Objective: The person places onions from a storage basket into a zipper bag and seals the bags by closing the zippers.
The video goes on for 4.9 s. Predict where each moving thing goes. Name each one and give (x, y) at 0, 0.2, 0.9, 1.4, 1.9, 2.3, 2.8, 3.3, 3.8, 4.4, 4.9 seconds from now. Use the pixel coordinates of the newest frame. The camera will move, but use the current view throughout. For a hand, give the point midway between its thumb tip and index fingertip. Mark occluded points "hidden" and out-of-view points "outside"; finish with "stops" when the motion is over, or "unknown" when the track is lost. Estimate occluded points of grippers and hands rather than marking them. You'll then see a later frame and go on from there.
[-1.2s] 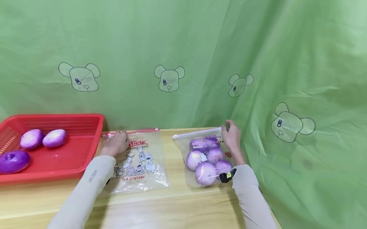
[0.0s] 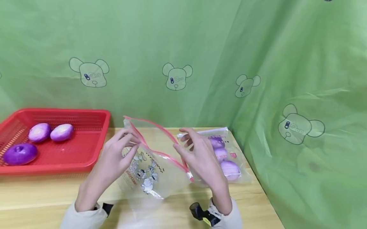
clear Toy Story bag with red zipper: (154, 167) (152, 162) (167, 160) (165, 154) (171, 145) (179, 148) (152, 156) (145, 157) (148, 154) (152, 152) (153, 153)
left hand: (147, 143) (146, 143) (162, 151) (166, 150) (150, 145) (156, 151) (146, 156) (132, 153) (140, 150) (143, 144) (123, 134)
right hand: (186, 137) (184, 140) (181, 147) (178, 146) (218, 135) (215, 146) (173, 151) (169, 146) (166, 143) (167, 148) (168, 147)

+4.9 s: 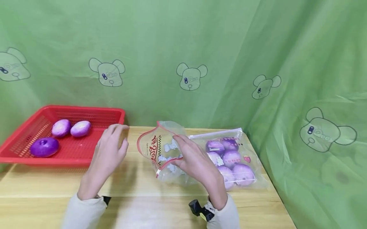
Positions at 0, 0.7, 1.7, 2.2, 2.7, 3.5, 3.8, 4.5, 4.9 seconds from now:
dark purple pointed onion: (45, 148) (45, 148) (50, 145) (53, 144) (61, 144) (78, 130) (91, 128) (134, 129) (155, 138)
left hand: (137, 133) (110, 137) (68, 140) (65, 142) (72, 143) (89, 129) (103, 126) (143, 130) (164, 141)

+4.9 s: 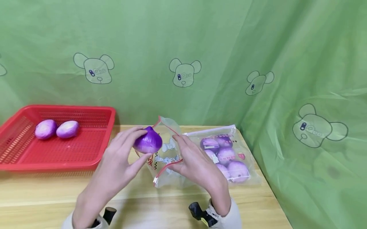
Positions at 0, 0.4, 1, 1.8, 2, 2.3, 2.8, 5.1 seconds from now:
dark purple pointed onion: (148, 141) (150, 151) (154, 154) (178, 171) (178, 171) (177, 172) (176, 174) (176, 175)
left hand: (158, 142) (162, 150) (157, 151) (155, 149) (153, 147) (150, 145) (143, 141) unknown

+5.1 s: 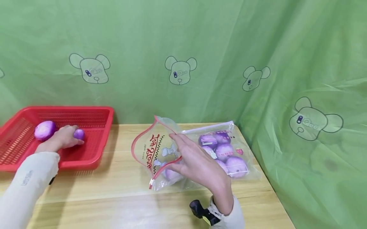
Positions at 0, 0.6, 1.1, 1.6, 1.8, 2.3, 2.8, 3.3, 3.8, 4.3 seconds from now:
oval purple and white onion: hidden (83, 135) (86, 132) (102, 134) (110, 136) (122, 139) (137, 147) (144, 149) (155, 155) (159, 163)

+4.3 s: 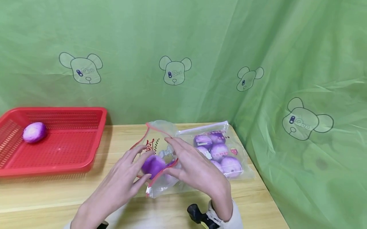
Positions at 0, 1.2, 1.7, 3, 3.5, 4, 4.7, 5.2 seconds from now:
oval purple and white onion: (154, 167) (164, 173) stops
round purple and white onion: (34, 132) (34, 132) (34, 132) (34, 132) (40, 131) (42, 133) (57, 133) (79, 128)
left hand: (163, 164) (147, 152) (116, 138) (66, 131) (56, 133) (52, 132) (70, 132) (89, 129)

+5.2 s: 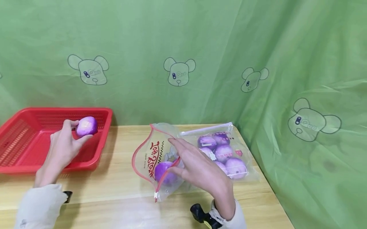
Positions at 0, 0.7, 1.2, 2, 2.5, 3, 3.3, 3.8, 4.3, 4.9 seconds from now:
clear Toy Story bag with red zipper: (161, 162) (161, 161) (161, 162) (160, 162) (165, 144) (169, 132) (168, 144) (183, 149) (181, 151) (180, 154)
oval purple and white onion: (166, 174) (166, 173) (166, 173) (160, 176) (162, 159) (154, 150) hidden hidden hidden hidden
round purple and white onion: (87, 127) (116, 127) (135, 142) (163, 152) (175, 140) (179, 153) hidden hidden hidden hidden
left hand: (95, 129) (121, 132) (142, 148) (168, 158) (154, 149) (139, 136) (157, 144) (170, 157) (167, 159) (165, 158)
right hand: (177, 153) (179, 152) (179, 152) (175, 153) (188, 134) (200, 134) (203, 135) (170, 155) (167, 155) (174, 155)

